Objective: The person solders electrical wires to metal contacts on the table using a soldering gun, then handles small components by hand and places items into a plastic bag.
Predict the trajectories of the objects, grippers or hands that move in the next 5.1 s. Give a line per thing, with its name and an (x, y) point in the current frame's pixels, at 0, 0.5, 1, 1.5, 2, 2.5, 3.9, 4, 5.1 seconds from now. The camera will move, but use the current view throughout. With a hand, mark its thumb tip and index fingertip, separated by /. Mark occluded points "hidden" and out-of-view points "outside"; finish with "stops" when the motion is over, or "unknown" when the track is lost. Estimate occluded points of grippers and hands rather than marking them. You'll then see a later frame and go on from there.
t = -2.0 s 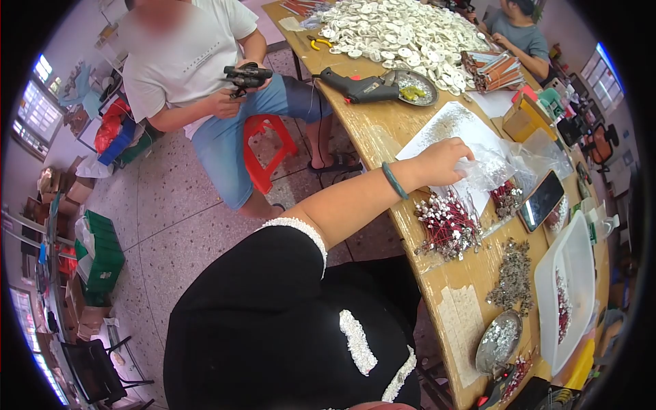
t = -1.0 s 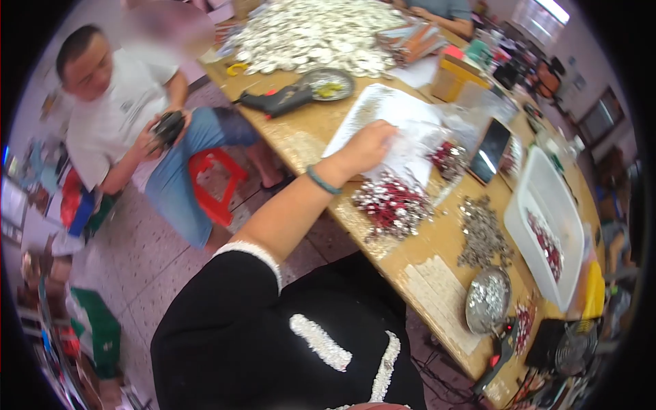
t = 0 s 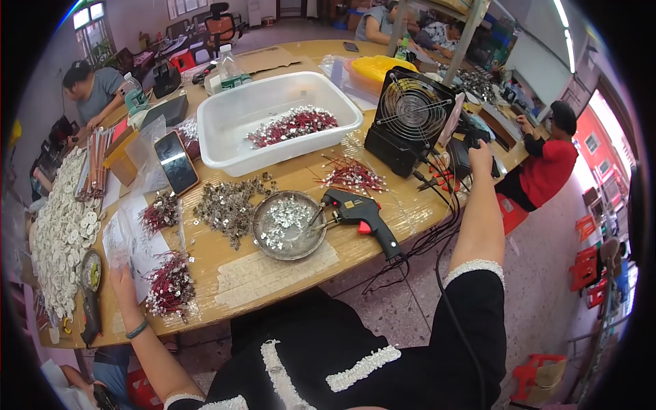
clear plastic bag: (121, 241) (119, 242) (117, 244) (112, 241) (106, 238) (107, 241) (62, 193) (64, 179) (110, 127)

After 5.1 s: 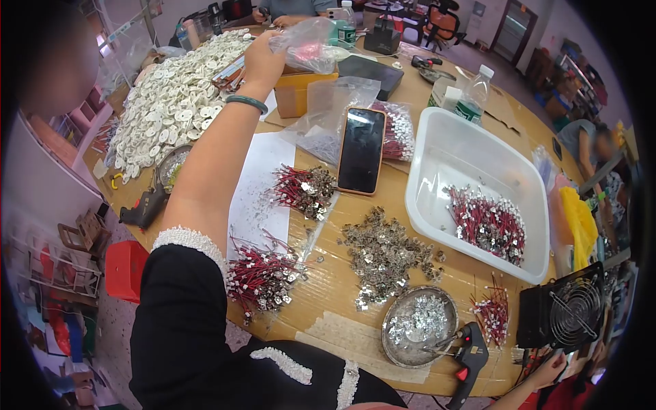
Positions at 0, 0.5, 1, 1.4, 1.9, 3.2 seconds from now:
clear plastic bag: (305, 43) (329, 40) (363, 50) (483, 146) (526, 402) (305, 150)
left hand: (287, 46)/(280, 39) (318, 39)/(314, 36) (347, 49)/(344, 42) (456, 137)/(457, 102) outside (295, 155)/(294, 129)
right hand: (561, 354)/(564, 353) (560, 354)/(564, 354) (560, 354)/(563, 354) (570, 376)/(576, 372) outside/(531, 401) (567, 358)/(570, 355)

